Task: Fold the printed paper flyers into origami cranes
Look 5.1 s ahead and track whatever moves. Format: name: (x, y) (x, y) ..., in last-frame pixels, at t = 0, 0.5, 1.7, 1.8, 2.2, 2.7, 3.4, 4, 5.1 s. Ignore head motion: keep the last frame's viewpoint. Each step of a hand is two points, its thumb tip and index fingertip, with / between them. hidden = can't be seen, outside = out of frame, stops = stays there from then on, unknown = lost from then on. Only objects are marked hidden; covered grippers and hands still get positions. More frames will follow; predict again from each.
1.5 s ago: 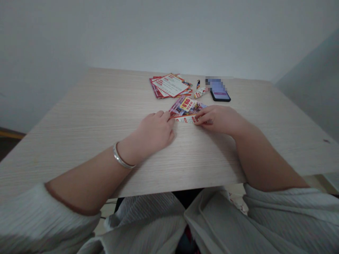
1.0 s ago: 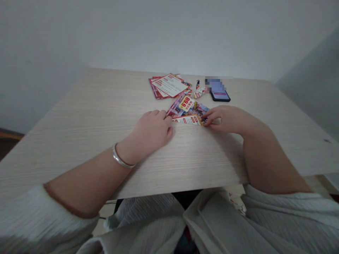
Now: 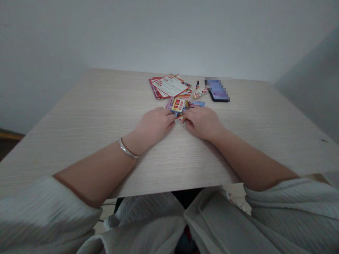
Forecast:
colorful printed paper flyer: (182, 109) (180, 109) (181, 110) (180, 111) (177, 110) (180, 112) (186, 112) (182, 116) (171, 114)
left hand: (174, 122)/(172, 122) (176, 123)/(174, 124) (167, 117)/(168, 121) (168, 117)/(170, 120) (173, 124)/(173, 125) (168, 124)/(167, 123) (161, 119)/(160, 120) (174, 127)/(174, 121) (175, 130)/(174, 125)
right hand: (187, 120)/(185, 120) (183, 121)/(182, 121) (194, 114)/(192, 113) (189, 117)/(187, 118) (180, 124)/(179, 125) (189, 122)/(186, 124) (199, 121)/(196, 123) (196, 116)/(191, 115) (191, 124)/(181, 120)

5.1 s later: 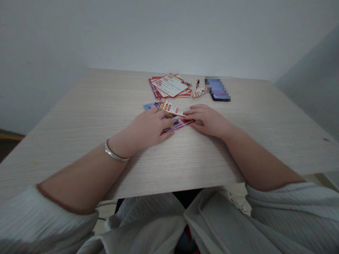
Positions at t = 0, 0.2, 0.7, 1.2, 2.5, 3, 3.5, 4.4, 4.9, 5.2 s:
left hand: (174, 131)/(173, 126) (171, 129)/(170, 128) (168, 119)/(166, 125) (163, 118)/(158, 120) (166, 121)/(164, 123) (163, 123)/(168, 121) (169, 127)/(172, 121) (175, 132)/(172, 124) (176, 132)/(180, 120) (176, 131)/(181, 121)
right hand: (190, 124)/(180, 120) (189, 123)/(182, 122) (191, 126)/(187, 127) (184, 129)/(175, 126) (182, 128)/(173, 126) (186, 123)/(175, 123) (186, 121)/(177, 123) (190, 123)/(184, 124) (191, 124)/(187, 126) (194, 124)/(191, 127)

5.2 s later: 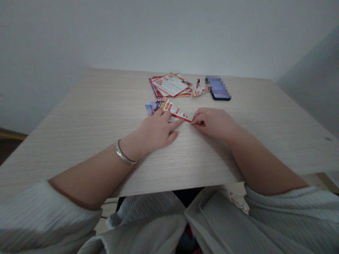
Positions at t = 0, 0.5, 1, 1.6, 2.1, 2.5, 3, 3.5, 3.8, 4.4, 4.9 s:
colorful printed paper flyer: (168, 110) (169, 110) (169, 110) (170, 110) (171, 112) (171, 112) (171, 110) (170, 110) (181, 119) (180, 119) (179, 114)
left hand: (177, 131)/(182, 121) (177, 131)/(182, 121) (179, 131)/(185, 119) (174, 129)/(177, 124) (161, 122)/(156, 125) (160, 116)/(152, 115) (170, 122)/(172, 122) (172, 122)/(171, 120) (177, 121)/(172, 124) (172, 119)/(167, 122) (170, 115)/(166, 119)
right hand: (195, 124)/(193, 126) (202, 125)/(198, 127) (193, 124)/(187, 125) (195, 124)/(189, 126) (196, 124)/(190, 126) (193, 124)/(189, 125) (186, 123)/(183, 122) (186, 120)/(185, 121) (185, 120)/(182, 121) (191, 121)/(188, 121) (193, 118)/(190, 117)

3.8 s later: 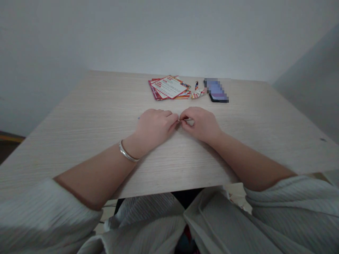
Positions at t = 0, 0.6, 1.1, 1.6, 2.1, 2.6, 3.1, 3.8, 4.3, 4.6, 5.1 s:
colorful printed paper flyer: (179, 120) (178, 120) (177, 115) (143, 109) (174, 116) (172, 113) (175, 112) (176, 116) (175, 120) (175, 120) (177, 122)
left hand: (175, 122)/(171, 124) (170, 120)/(166, 123) (169, 116)/(164, 120) (174, 123)/(173, 126) (166, 118)/(164, 122) (161, 117)/(160, 120) (151, 113)/(150, 115) (170, 129)/(174, 117) (166, 123)/(167, 120) stops
right hand: (183, 121)/(180, 122) (189, 122)/(186, 122) (191, 119)/(188, 118) (179, 123)/(179, 126) (193, 119)/(190, 121) (198, 119)/(196, 122) (203, 117)/(201, 120) (205, 112)/(200, 112) (188, 124)/(182, 117) (192, 122)/(184, 121) (189, 126)/(185, 122)

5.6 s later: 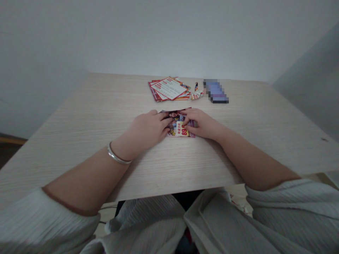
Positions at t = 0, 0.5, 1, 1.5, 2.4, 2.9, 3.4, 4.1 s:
colorful printed paper flyer: (176, 123) (176, 122) (176, 122) (175, 119) (176, 116) (176, 115) (180, 115) (179, 115)
left hand: (170, 128)/(172, 122) (172, 127)/(171, 118) (162, 124)/(165, 118) (168, 129)/(170, 115) (167, 133)/(173, 122) (169, 127)/(170, 126) (164, 127)/(164, 128) (166, 125)/(168, 123)
right hand: (185, 127)/(185, 129) (185, 128)/(182, 108) (190, 123)/(186, 113) (185, 138)/(178, 115) (194, 124)/(189, 125) (183, 132)/(180, 128) (191, 125)/(194, 128) (186, 121)/(183, 116)

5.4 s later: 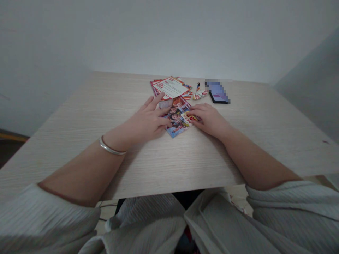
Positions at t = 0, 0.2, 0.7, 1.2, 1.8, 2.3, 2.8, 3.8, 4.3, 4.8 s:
colorful printed paper flyer: (176, 116) (175, 115) (177, 116) (176, 116) (179, 117) (182, 116) (180, 114) (184, 113) (184, 115) (183, 116)
left hand: (164, 126)/(169, 127) (164, 125)/(170, 126) (166, 124)/(168, 115) (171, 131)/(170, 124) (162, 121)/(168, 121) (169, 121)/(165, 125) (165, 118)/(166, 118) (167, 121)/(170, 115) (165, 123)/(167, 123) (169, 125)/(171, 125)
right hand: (190, 120)/(185, 117) (183, 127)/(178, 124) (182, 126)/(185, 123) (184, 130)/(180, 126) (191, 128)/(181, 123) (189, 116)/(189, 114) (184, 115)/(187, 100) (195, 113)/(192, 96) (196, 122)/(188, 120) (190, 127)/(191, 131)

